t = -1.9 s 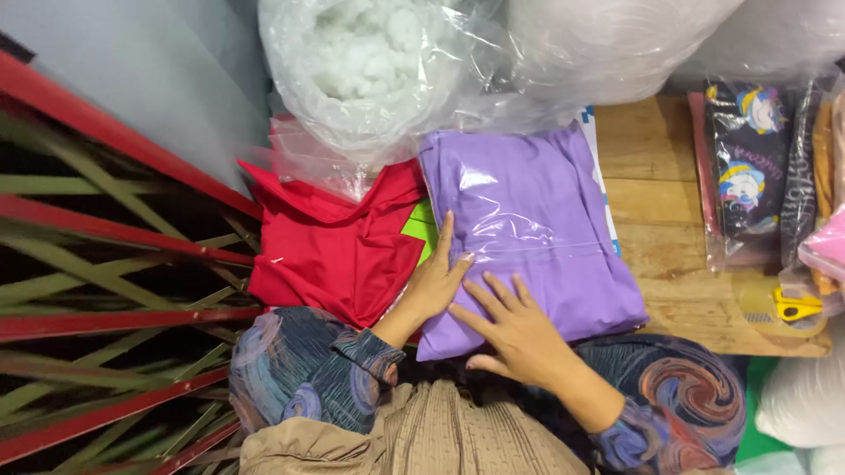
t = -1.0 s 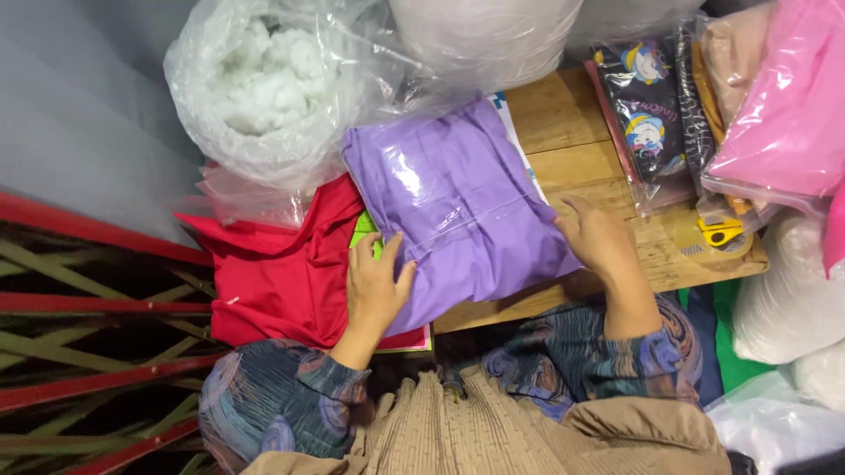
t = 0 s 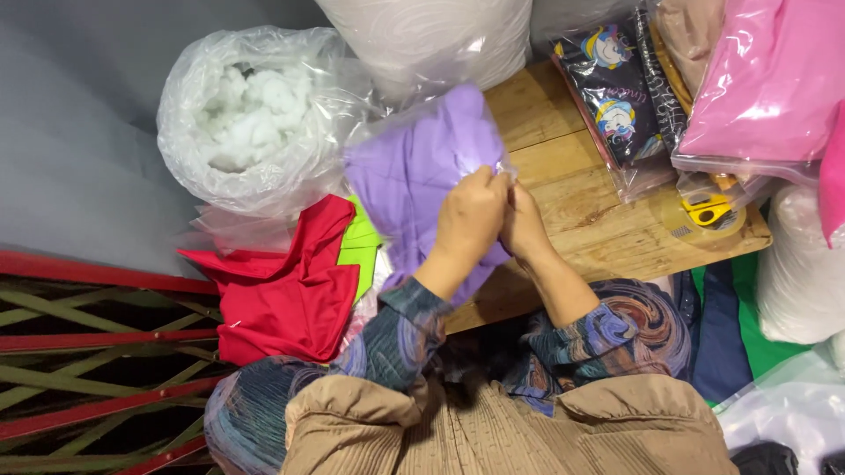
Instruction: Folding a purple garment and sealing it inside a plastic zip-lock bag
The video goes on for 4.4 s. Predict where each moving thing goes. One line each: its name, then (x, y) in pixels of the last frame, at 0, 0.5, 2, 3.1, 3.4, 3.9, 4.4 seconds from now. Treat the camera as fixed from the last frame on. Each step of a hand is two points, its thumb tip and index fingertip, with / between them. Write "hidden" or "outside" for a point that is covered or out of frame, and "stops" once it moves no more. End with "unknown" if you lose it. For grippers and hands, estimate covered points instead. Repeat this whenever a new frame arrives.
purple folded garment: (425, 191) (486, 220) (460, 182) (518, 129) (429, 178) (402, 226) (397, 232)
clear plastic zip-lock bag: (420, 152) (472, 168) (448, 164) (488, 90) (384, 143) (354, 203) (342, 211)
left hand: (502, 182)/(505, 183) (408, 272)/(397, 248) (452, 237)/(433, 238) (487, 248)/(480, 234) (460, 280)/(435, 247) (404, 292)/(390, 288) (372, 276)/(376, 276)
right hand: (496, 200)/(484, 194) (539, 223)/(562, 228) (509, 211)/(504, 208) (570, 176)/(572, 164) (534, 180)/(520, 175) (454, 264)/(470, 264) (455, 248)/(461, 239)

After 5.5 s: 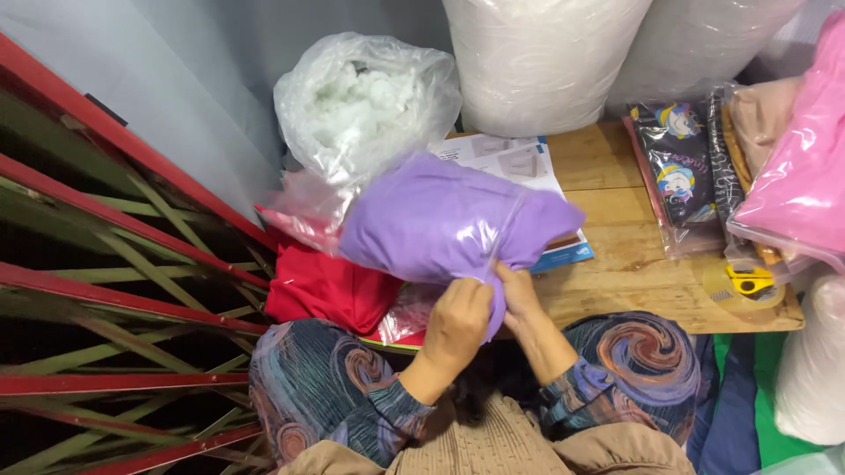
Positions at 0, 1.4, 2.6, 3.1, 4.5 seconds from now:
purple folded garment: (456, 227) (477, 155) (487, 192) (474, 171) (582, 259)
clear plastic zip-lock bag: (416, 215) (477, 247) (495, 269) (483, 226) (584, 283)
left hand: (487, 286)/(488, 296) (404, 182)/(383, 136) (385, 186)/(373, 158) (320, 157)/(332, 173) (444, 233)/(446, 216)
right hand: (492, 264)/(491, 262) (603, 110)/(561, 54) (590, 145)/(599, 139) (627, 82)/(648, 67) (720, 175)/(760, 173)

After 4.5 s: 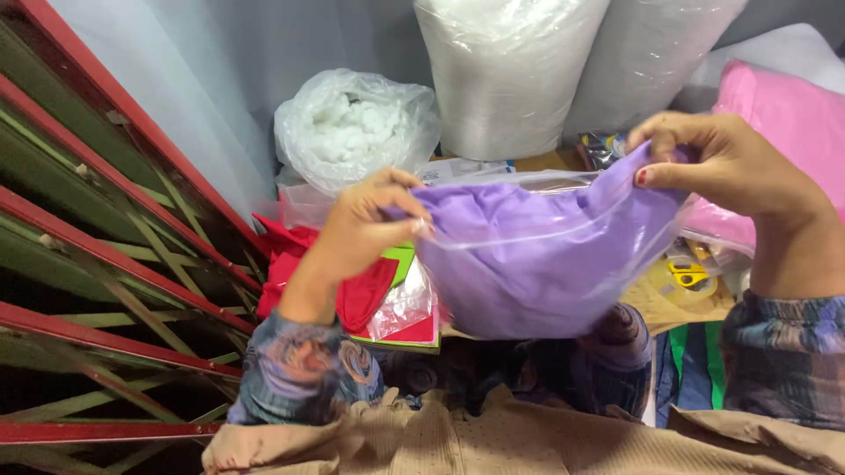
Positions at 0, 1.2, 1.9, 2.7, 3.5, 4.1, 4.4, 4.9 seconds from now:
purple folded garment: (541, 251) (485, 237) (466, 279) (467, 285) (482, 267) (505, 265) (480, 225) (472, 227)
clear plastic zip-lock bag: (544, 270) (485, 243) (466, 279) (467, 287) (482, 269) (507, 271) (485, 229) (475, 228)
left hand: (428, 230)/(430, 214) (421, 320)/(419, 312) (462, 286)/(450, 254) (461, 288)/(442, 259) (449, 324)/(435, 289) (354, 256)/(367, 252) (372, 267)/(368, 239) (394, 266)/(388, 273)
right hand: (642, 183)/(670, 181) (584, 277)/(598, 282) (472, 273)/(488, 245) (489, 273)/(491, 256) (509, 276)/(512, 277) (545, 226)/(544, 222) (570, 184)/(573, 164) (468, 305)/(459, 259)

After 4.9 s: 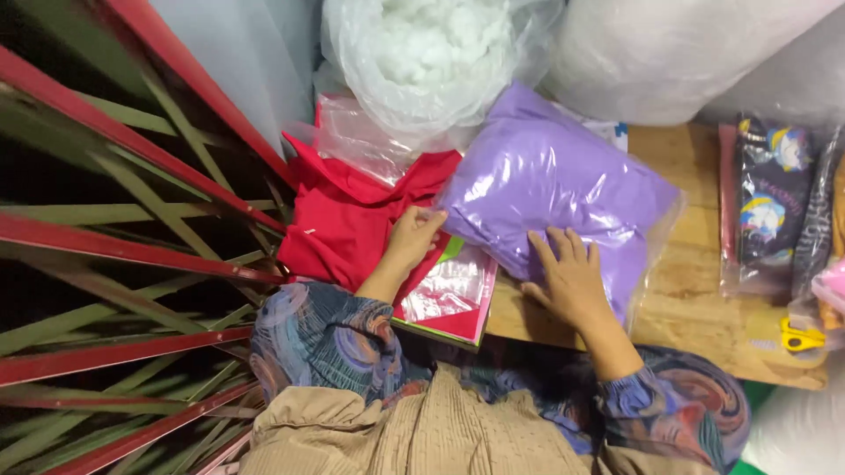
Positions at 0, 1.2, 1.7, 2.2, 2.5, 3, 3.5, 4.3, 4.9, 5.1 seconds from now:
purple folded garment: (557, 198) (560, 209) (536, 223) (699, 138) (636, 175) (586, 238) (563, 247) (550, 201) (539, 199) (623, 221)
clear plastic zip-lock bag: (561, 201) (564, 212) (538, 223) (700, 143) (636, 175) (586, 238) (563, 247) (550, 201) (536, 199) (623, 221)
left hand: (447, 216)/(436, 219) (465, 237)/(442, 210) (467, 259)/(479, 221) (423, 175)/(434, 170) (417, 180)/(432, 167) (463, 237)/(470, 207) (431, 184)/(464, 197) (379, 176)/(403, 177) (381, 175)/(386, 177) (381, 183)/(394, 174)
right hand: (525, 290)/(532, 235) (518, 275)/(519, 255) (529, 171)/(541, 150) (780, 146)/(769, 126) (703, 162)/(712, 161) (666, 164)/(679, 153) (623, 205)/(644, 210) (663, 43)/outside (622, 204)/(598, 228) (731, 249)/(703, 210)

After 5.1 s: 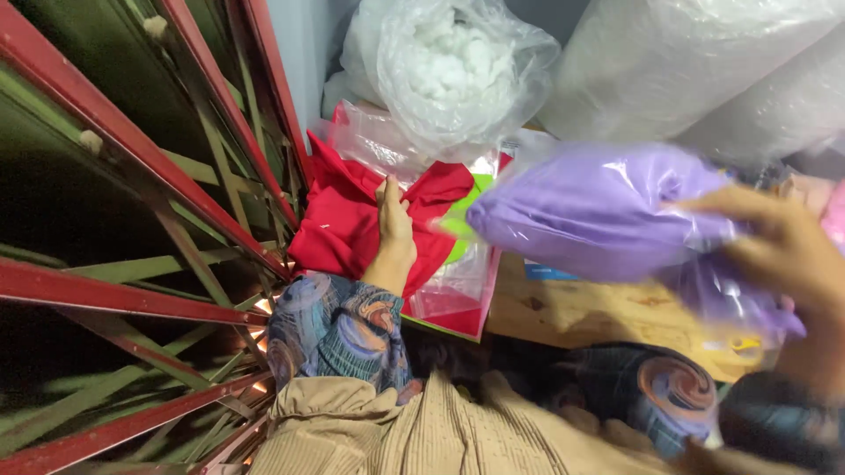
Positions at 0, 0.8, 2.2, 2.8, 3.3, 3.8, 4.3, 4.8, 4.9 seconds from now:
purple folded garment: (614, 218) (573, 193) (535, 219) (537, 216) (534, 232) (529, 235) (516, 225) (609, 213) (595, 230)
clear plastic zip-lock bag: (614, 218) (579, 192) (535, 219) (537, 216) (534, 232) (529, 235) (516, 225) (629, 207) (611, 222)
left hand: (388, 182)/(396, 176) (475, 224)/(426, 177) (485, 315)/(483, 290) (484, 281)/(481, 277) (456, 219)/(465, 238) (494, 270)/(491, 239) (480, 295)/(488, 247) (503, 243)/(483, 161) (513, 228)/(487, 153)
right hand: (705, 240)/(682, 208) (700, 244)/(657, 219) (498, 288)/(506, 240) (525, 255)/(529, 227) (472, 308)/(468, 267) (502, 267)/(494, 251) (599, 240)/(606, 245) (702, 267)/(717, 230) (690, 262)/(703, 239)

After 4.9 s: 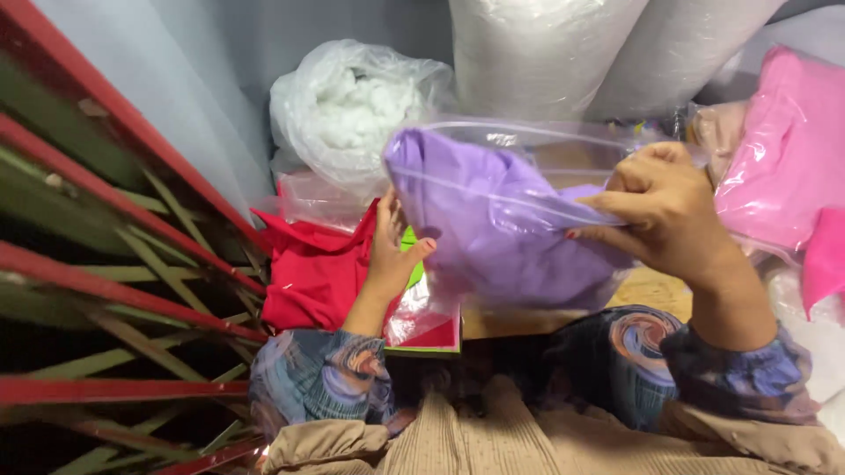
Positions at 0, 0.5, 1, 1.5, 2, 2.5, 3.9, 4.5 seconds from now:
purple folded garment: (508, 224) (523, 267) (529, 278) (533, 280) (473, 294) (451, 291) (458, 286) (459, 284)
clear plastic zip-lock bag: (518, 214) (526, 261) (533, 269) (533, 272) (473, 284) (451, 280) (455, 277) (458, 272)
left hand: (434, 244)/(398, 186) (422, 239)/(425, 217) (411, 234)/(426, 213) (352, 202)/(364, 198) (401, 177)/(364, 158) (455, 260)/(441, 234) (463, 319)/(449, 286) (462, 377)/(452, 309)
right hand: (574, 231)/(577, 208) (680, 270)/(722, 185) (704, 220)/(690, 210) (777, 176)/(779, 192) (550, 158)/(567, 139) (459, 246)/(466, 223) (462, 304)/(473, 274) (468, 323)/(475, 288)

